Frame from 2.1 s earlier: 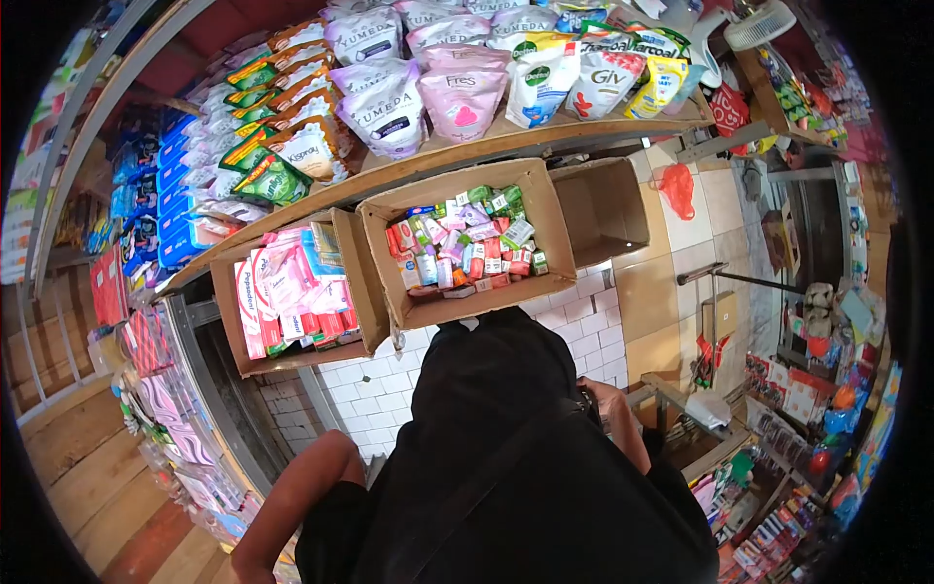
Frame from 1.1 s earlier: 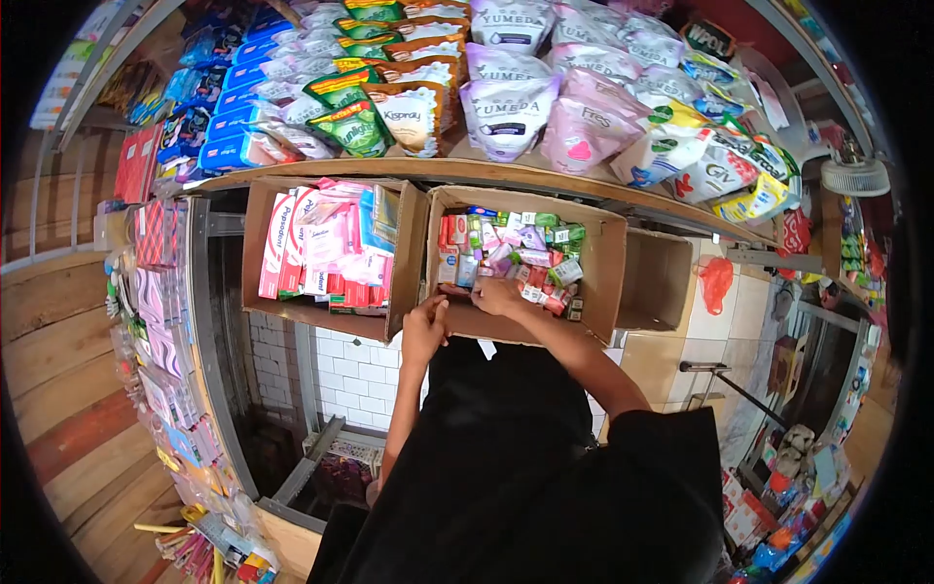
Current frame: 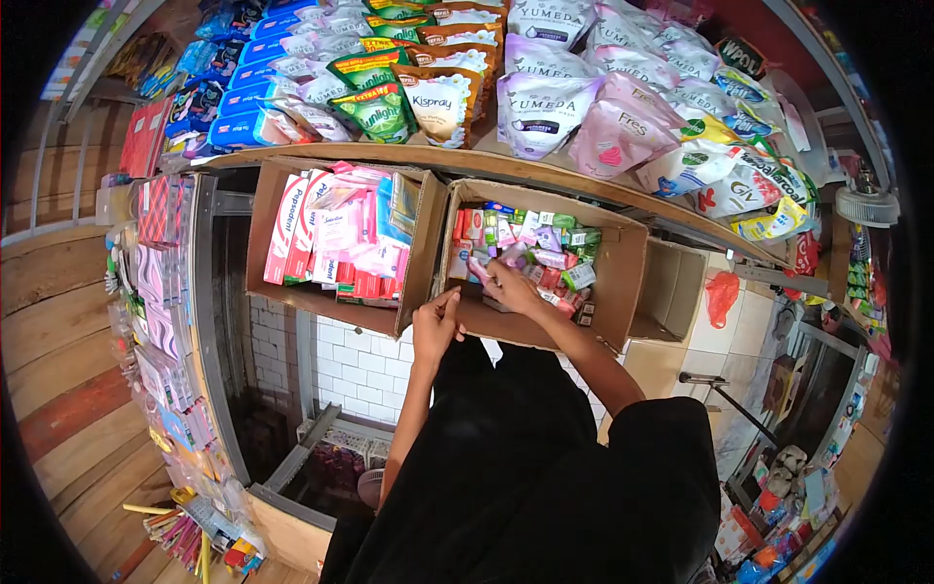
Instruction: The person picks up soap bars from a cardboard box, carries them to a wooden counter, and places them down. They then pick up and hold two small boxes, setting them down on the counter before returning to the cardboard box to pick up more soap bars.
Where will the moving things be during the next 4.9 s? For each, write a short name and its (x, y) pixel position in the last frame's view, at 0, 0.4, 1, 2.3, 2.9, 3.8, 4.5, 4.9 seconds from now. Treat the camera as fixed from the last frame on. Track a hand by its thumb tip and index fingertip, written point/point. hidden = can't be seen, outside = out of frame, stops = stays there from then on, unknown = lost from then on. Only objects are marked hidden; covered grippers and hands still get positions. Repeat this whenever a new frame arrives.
pink wrapped soap bar: (480, 272) (496, 288) (499, 301) (491, 292) (490, 295) (469, 329) (440, 371) (414, 432)
small purple soap box: hidden hidden hidden (545, 258) (559, 274) (520, 333) (505, 369) (467, 399)
left hand: (459, 296)/(460, 290) (472, 279)/(487, 282) (477, 293)/(485, 283) (468, 292)/(475, 280) (467, 293)/(474, 281) (447, 320)/(458, 304) (421, 374)/(422, 353) (402, 438)/(398, 418)
right hand: (490, 282)/(491, 273) (515, 305)/(512, 281) (514, 302)/(515, 297) (553, 260)/(552, 249) (561, 286)/(564, 267) (516, 341)/(532, 299) (491, 370)/(493, 347) (451, 404)/(447, 384)

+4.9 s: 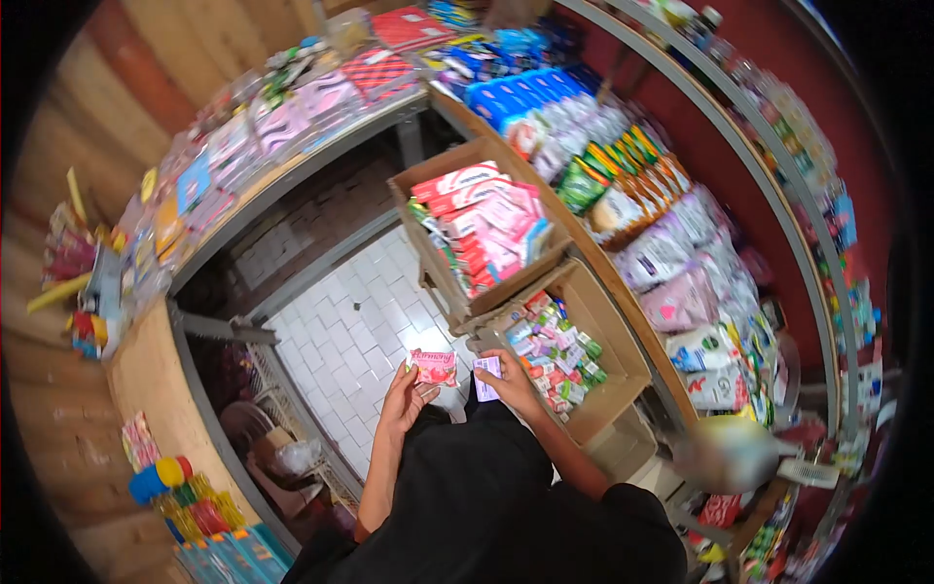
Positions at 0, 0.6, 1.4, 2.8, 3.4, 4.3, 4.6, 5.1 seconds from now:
pink wrapped soap bar: (433, 366) (292, 416) (208, 400) (144, 447) stops
small purple soap box: (487, 378) (335, 403) (214, 375) (140, 427) (142, 437) (160, 450) stops
left hand: (412, 366)/(418, 353) (278, 426)/(280, 413) (207, 415)/(207, 409) (149, 450)/(148, 446) (147, 451)/(149, 450) (161, 449)/(160, 449) (160, 450)/(159, 450) (162, 442)/(163, 436)
right hand: (477, 371)/(482, 357) (316, 404)/(317, 387) (201, 381)/(206, 381) (134, 435)/(136, 435) (137, 445)/(139, 442) (154, 452)/(152, 447) (155, 452)/(153, 446) (154, 424)/(157, 419)

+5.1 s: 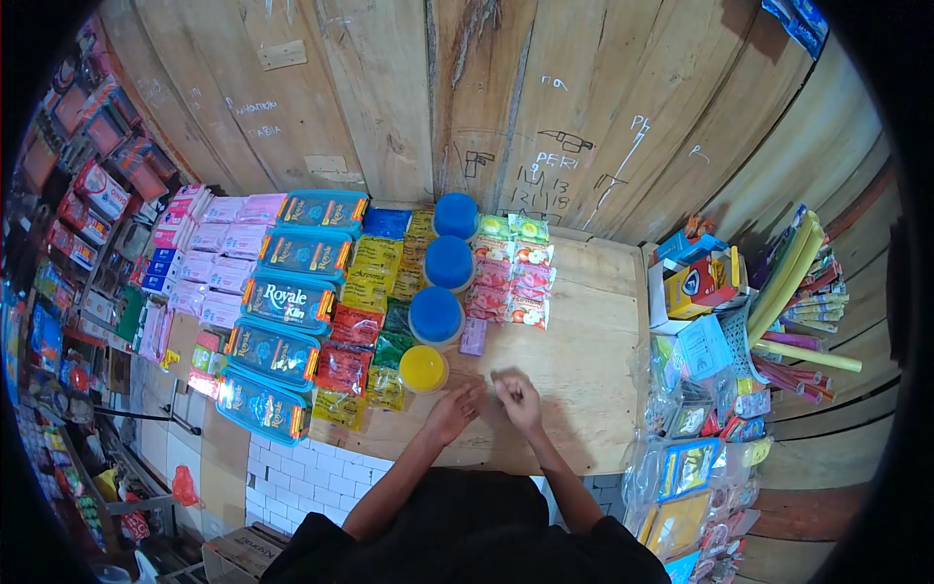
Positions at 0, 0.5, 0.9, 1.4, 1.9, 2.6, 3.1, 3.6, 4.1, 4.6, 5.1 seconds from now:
left hand: (467, 386)/(478, 381) (450, 452)/(454, 462) (309, 473)/(303, 503) outside outside outside (360, 531)/(362, 522) (354, 556)/(356, 543) outside outside outside
right hand: (499, 386)/(504, 393) (518, 520)/(509, 530) (483, 546)/(470, 550) (439, 576)/(427, 574) (350, 568)/(342, 562) (274, 491)/(270, 483) (260, 508)/(265, 502) (278, 535)/(277, 530) outside outside outside

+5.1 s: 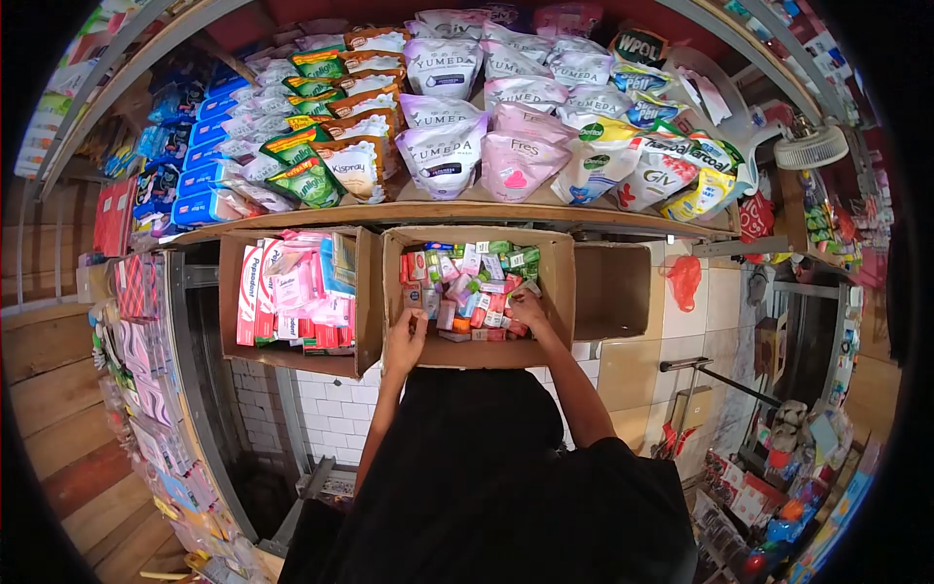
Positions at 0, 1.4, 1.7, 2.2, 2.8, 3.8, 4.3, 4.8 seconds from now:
green and white soap box: (525, 293) (525, 293) (525, 293) (525, 293) (517, 294) (449, 312) (432, 319) (427, 316)
right hand: (509, 298)/(512, 294) (489, 296)/(494, 297) (465, 310)/(468, 303) (478, 305)/(484, 301) (510, 304)/(526, 281) (457, 292)/(445, 307) (454, 290)/(450, 299) (470, 307)/(473, 287)

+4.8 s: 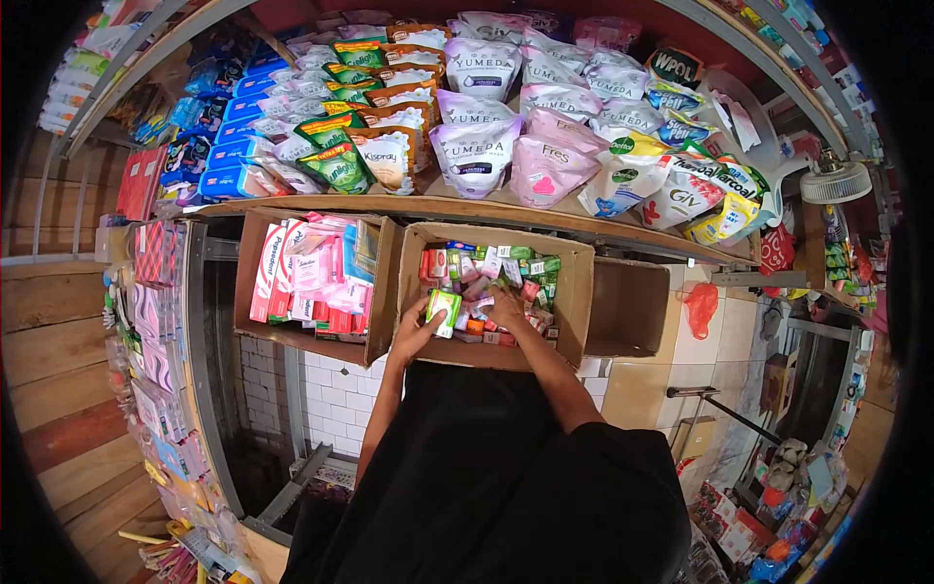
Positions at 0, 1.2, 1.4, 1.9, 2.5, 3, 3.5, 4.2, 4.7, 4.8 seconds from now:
green and white soap box: (442, 312) (445, 312) (445, 312) (443, 311) (443, 312) (437, 322) (411, 372) (406, 442) (381, 510) (374, 523)
white and pink soap box: hidden (487, 314) (487, 313) (486, 311) (499, 319) (494, 323) (467, 360) (442, 418) (399, 488) (386, 505)
left hand: (445, 314)/(441, 298) (446, 316)/(441, 296) (447, 316)/(442, 297) (445, 315)/(440, 297) (444, 316)/(439, 297) (439, 327)/(434, 306) (416, 380)/(408, 351) (419, 448)/(397, 423) (397, 511)/(377, 495) (390, 524)/(369, 510)
right hand: (486, 309)/(491, 289) (484, 333)/(500, 296) (483, 331)/(500, 298) (485, 325)/(492, 301) (492, 326)/(499, 302) (490, 326)/(491, 311) (465, 367)/(462, 350) (442, 428)/(429, 412) (400, 498)/(392, 487) (387, 513)/(381, 504)

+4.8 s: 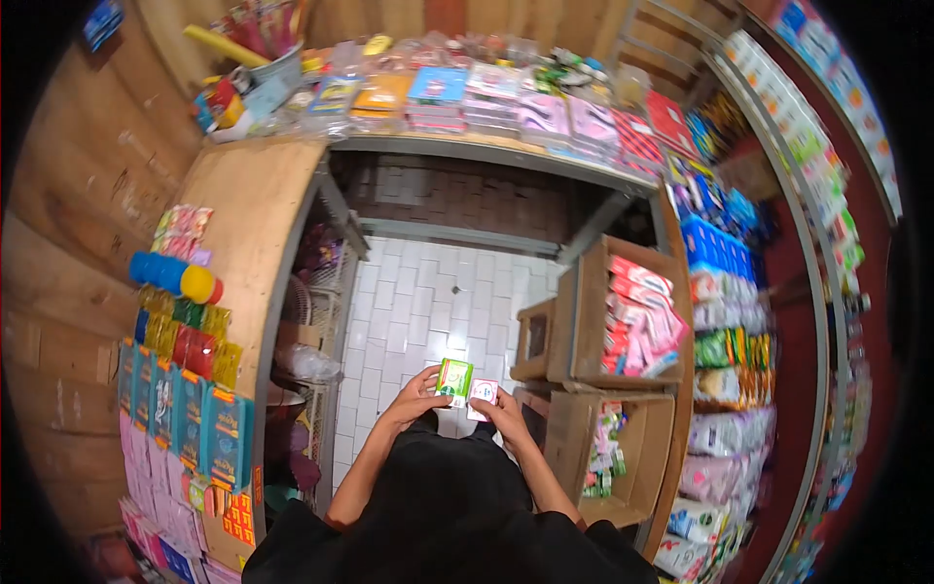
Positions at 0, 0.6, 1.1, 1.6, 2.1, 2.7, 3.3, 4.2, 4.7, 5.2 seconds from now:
green and white soap box: (454, 383) (333, 330) (296, 268) (257, 250) (226, 236) (204, 243) (191, 250) stops
white and pink soap box: (482, 399) (367, 322) (317, 243) (269, 216) (236, 212) (223, 228) (206, 236) stops
left hand: (451, 401)/(447, 368) (339, 345)/(331, 329) (305, 278)/(297, 272) (263, 257)/(260, 257) (229, 244)/(223, 248) (209, 244)/(206, 254) (205, 247)/(201, 256) (215, 233)/(211, 244) (207, 244)/(215, 240) (211, 246)/(215, 250)
right hand: (473, 401)/(473, 390) (354, 326)/(358, 323) (303, 245)/(310, 247) (254, 228)/(260, 225) (227, 225)/(225, 221) (216, 240)/(214, 234) (198, 248)/(200, 240) (207, 234)/(205, 227) (209, 232)/(193, 228) (211, 232)/(189, 229)

